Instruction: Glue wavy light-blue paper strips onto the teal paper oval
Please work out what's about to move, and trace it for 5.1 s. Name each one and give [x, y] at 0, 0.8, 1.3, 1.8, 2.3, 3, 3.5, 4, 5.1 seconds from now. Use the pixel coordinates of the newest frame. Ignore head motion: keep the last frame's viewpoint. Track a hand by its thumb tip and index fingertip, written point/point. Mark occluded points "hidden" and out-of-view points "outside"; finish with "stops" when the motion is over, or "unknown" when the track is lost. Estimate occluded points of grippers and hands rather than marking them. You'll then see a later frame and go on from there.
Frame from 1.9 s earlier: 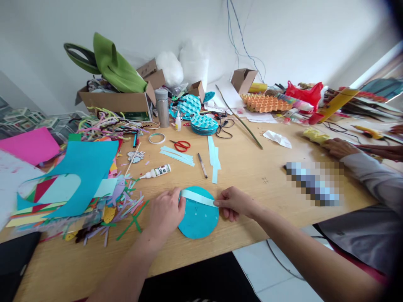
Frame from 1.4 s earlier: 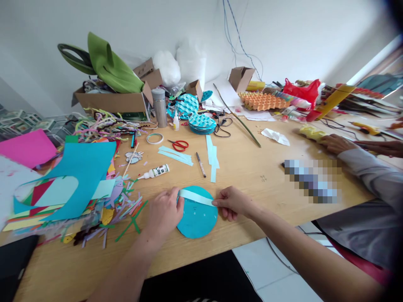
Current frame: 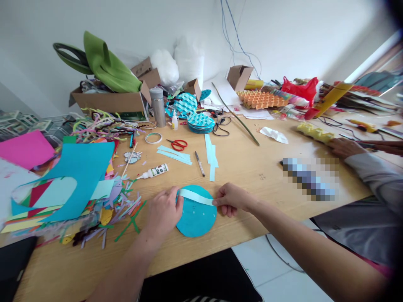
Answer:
teal paper oval: [195, 211] [196, 212] [196, 212] [195, 212] [195, 212] [194, 213] [193, 212] [193, 212] [187, 194]
light-blue paper strip: [196, 196] [198, 196] [198, 194] [198, 194] [198, 193] [194, 195] [193, 194] [194, 195] [187, 179]
left hand: [177, 195]/[179, 192] [192, 198]/[180, 192] [191, 197]/[181, 196] [191, 197]/[181, 197] [191, 197]/[181, 197] [169, 205]/[180, 191] [162, 201]/[177, 197] [168, 201]/[179, 200] [176, 207]/[174, 185]
right hand: [211, 205]/[221, 205] [211, 206]/[221, 204] [209, 206]/[221, 204] [209, 204]/[219, 204] [206, 205]/[220, 206] [219, 192]/[223, 201] [224, 207]/[221, 200] [215, 231]/[219, 208] [193, 195]/[199, 170]

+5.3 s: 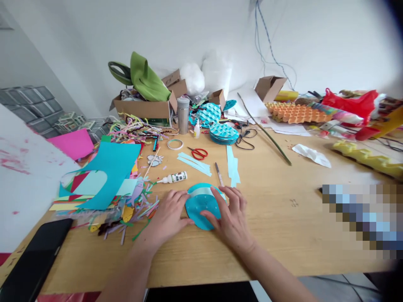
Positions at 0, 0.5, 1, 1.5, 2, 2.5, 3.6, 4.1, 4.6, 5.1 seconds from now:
right hand: [204, 209]/[210, 187] [203, 210]/[205, 191] [203, 210]/[207, 191] [219, 194]/[218, 182] [205, 209]/[209, 193] [205, 207]/[208, 191] [218, 199]/[206, 189] [220, 199]/[206, 187] [220, 198]/[209, 192] [216, 199]/[206, 193]

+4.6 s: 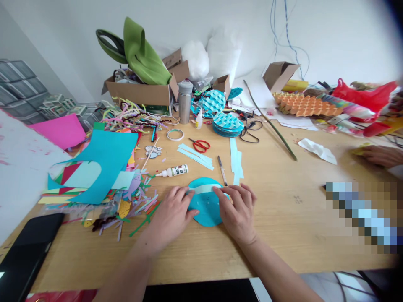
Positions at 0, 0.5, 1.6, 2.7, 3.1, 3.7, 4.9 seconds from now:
left hand: [197, 211]/[196, 193] [196, 210]/[196, 193] [188, 196]/[188, 193] [183, 200]/[190, 194] [182, 201]/[190, 195] stops
right hand: [225, 196]/[214, 189] [219, 196]/[209, 189] [209, 204]/[207, 193] [209, 203]/[207, 194] [208, 203]/[206, 194] [208, 203]/[206, 194] [203, 208]/[205, 192]

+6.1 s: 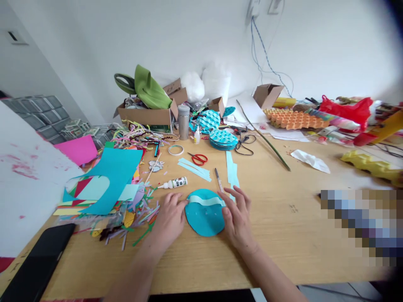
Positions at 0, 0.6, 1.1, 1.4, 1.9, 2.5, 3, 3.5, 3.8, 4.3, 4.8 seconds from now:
left hand: [179, 209]/[189, 202] [218, 219]/[210, 201] stops
right hand: [225, 207]/[218, 193] [244, 200]/[228, 190] [231, 215]/[224, 200] [222, 216]/[218, 201] [220, 220]/[215, 202] [217, 223]/[214, 204] [215, 220]/[213, 204] [215, 219]/[213, 204] [215, 218]/[213, 204] stops

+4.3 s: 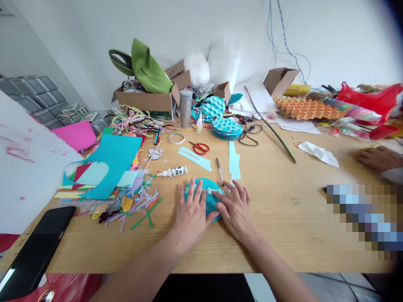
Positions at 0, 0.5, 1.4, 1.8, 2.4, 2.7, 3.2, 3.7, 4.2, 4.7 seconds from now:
teal paper oval: [206, 200] [206, 201] [206, 201] [203, 203] [195, 199] stops
light-blue paper strip: [207, 190] [208, 191] [207, 190] [203, 191] [196, 189] stops
left hand: [218, 210]/[207, 191] [218, 211]/[207, 191] [215, 208]/[208, 191] [178, 197]/[186, 184] [185, 201]/[187, 188] stops
right hand: [217, 201]/[212, 194] [216, 204]/[212, 192] [212, 206]/[212, 194] [217, 205]/[215, 189] [182, 207]/[192, 187] [183, 208]/[194, 189] stops

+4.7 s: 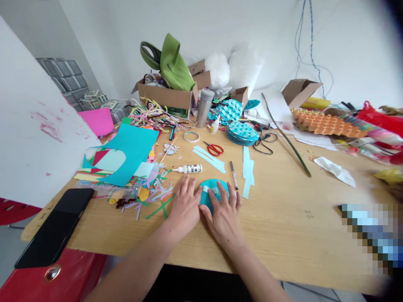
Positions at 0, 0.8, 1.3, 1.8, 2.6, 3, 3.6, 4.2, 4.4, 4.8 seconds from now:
teal paper oval: [210, 200] [213, 200] [211, 199] [219, 202] stops
light-blue paper strip: [211, 190] [213, 190] [211, 190] [222, 192] stops
light-blue paper strip: hidden hidden hidden hidden hidden [252, 166] [247, 163] [220, 197] [213, 208] [219, 213]
left hand: [198, 200]/[202, 188] [198, 198]/[202, 188] [196, 198]/[202, 188] [195, 200]/[202, 187] [192, 201]/[199, 186] [190, 200]/[200, 186] [189, 198]/[202, 185] [200, 193]/[210, 190] [197, 183]/[200, 188] [206, 194]/[198, 200]
right hand: [200, 204]/[208, 191] [204, 199]/[207, 191] [202, 198]/[206, 191] [263, 207]/[251, 200] [259, 214]/[246, 204] [259, 184]/[255, 184] [244, 169]/[244, 171] [238, 226]/[244, 232] [238, 236]/[241, 239] [244, 233]/[245, 238]

